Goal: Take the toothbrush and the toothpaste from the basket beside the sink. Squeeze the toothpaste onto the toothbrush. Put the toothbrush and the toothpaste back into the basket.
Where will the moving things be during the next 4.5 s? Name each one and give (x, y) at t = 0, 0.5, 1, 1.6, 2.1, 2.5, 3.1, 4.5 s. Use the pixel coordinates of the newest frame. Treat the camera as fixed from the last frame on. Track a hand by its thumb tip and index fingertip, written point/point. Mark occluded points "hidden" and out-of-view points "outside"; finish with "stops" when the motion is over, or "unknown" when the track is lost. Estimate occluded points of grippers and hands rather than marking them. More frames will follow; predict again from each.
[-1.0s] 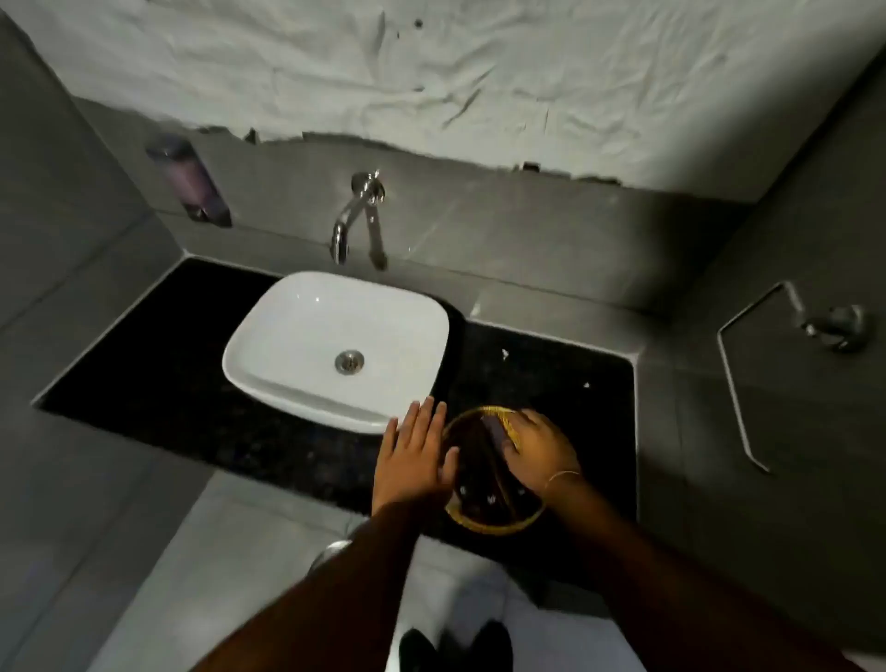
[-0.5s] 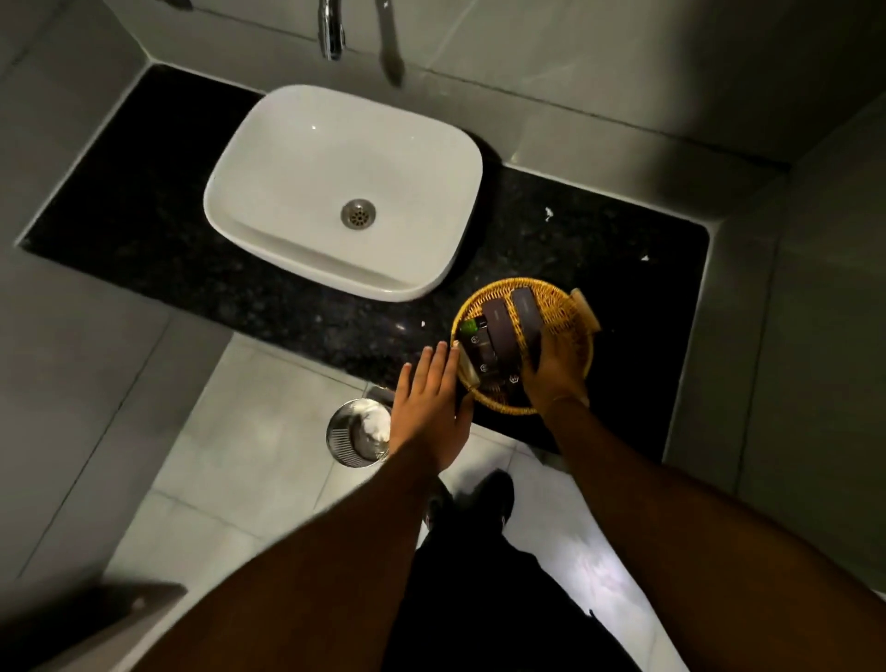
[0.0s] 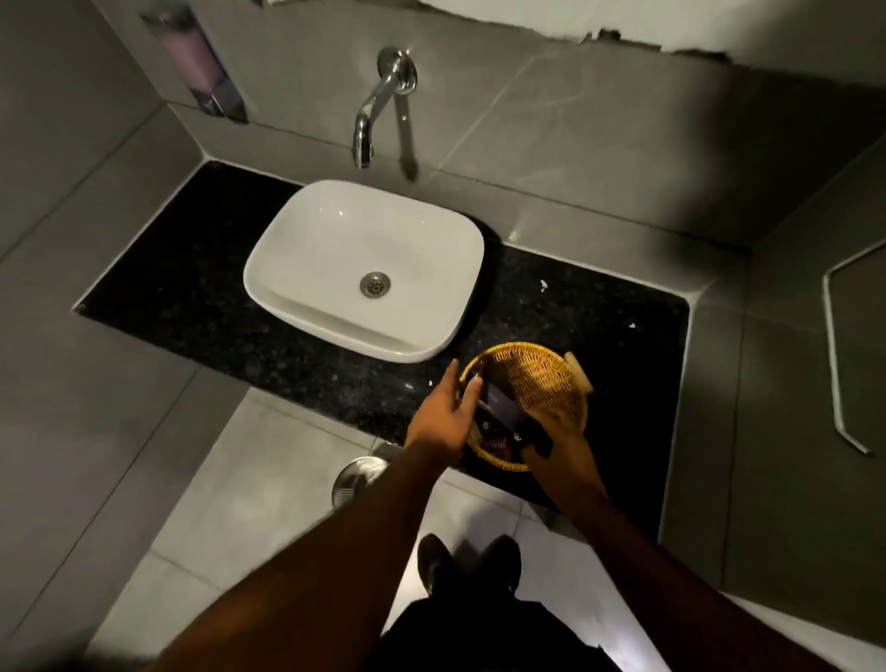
dark slim cardboard box: (507, 413) (501, 404) (495, 409) (510, 369) (504, 412) (495, 427) (488, 435) (322, 499)
small toothpaste tube: hidden hidden hidden hidden hidden (527, 441) (524, 442) (507, 434)
left hand: (478, 380)/(460, 364) (452, 365)/(466, 394) (432, 374)/(451, 376) (499, 414)/(515, 368) (483, 431)/(501, 411) (487, 426)/(480, 413) (473, 421)/(451, 419) (330, 506)/(313, 511)
right hand: (525, 449)/(523, 422) (519, 433)/(515, 412) (511, 430)/(512, 401) (484, 384)/(481, 382) (543, 385)/(527, 390) (518, 409)/(504, 414) (511, 415)/(500, 425) (498, 415)/(509, 429)

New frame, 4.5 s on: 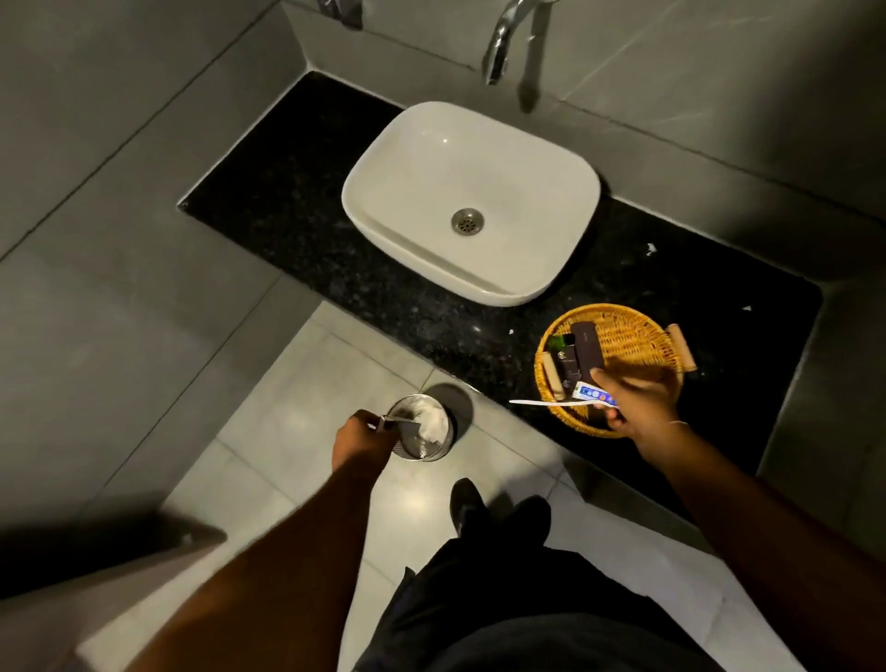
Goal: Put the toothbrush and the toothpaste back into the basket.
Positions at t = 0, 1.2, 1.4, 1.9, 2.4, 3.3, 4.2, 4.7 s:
dark slim cardboard box: (396, 421) hidden hidden hidden hidden hidden (480, 403) (480, 403)
white toothbrush: (556, 403) (588, 406) (602, 398) (635, 378) (651, 361) (637, 356) stops
small toothpaste tube: (597, 395) (606, 395) (616, 388) (584, 369) (590, 364) (599, 356) (622, 367) (623, 365)
left hand: (403, 429)/(385, 430) (603, 392)/(609, 387) (607, 389)/(617, 388) (562, 378)/(569, 377) (595, 382)/(596, 369) (594, 364)/(591, 365) (617, 377)/(613, 380) (616, 370)/(613, 376)
right hand: (590, 373)/(600, 389) (604, 365)/(609, 395) (620, 361)/(628, 389) (648, 371)/(657, 352) (648, 317)/(645, 325) (635, 359)/(633, 367) (643, 364)/(642, 374) (641, 367)/(643, 373)

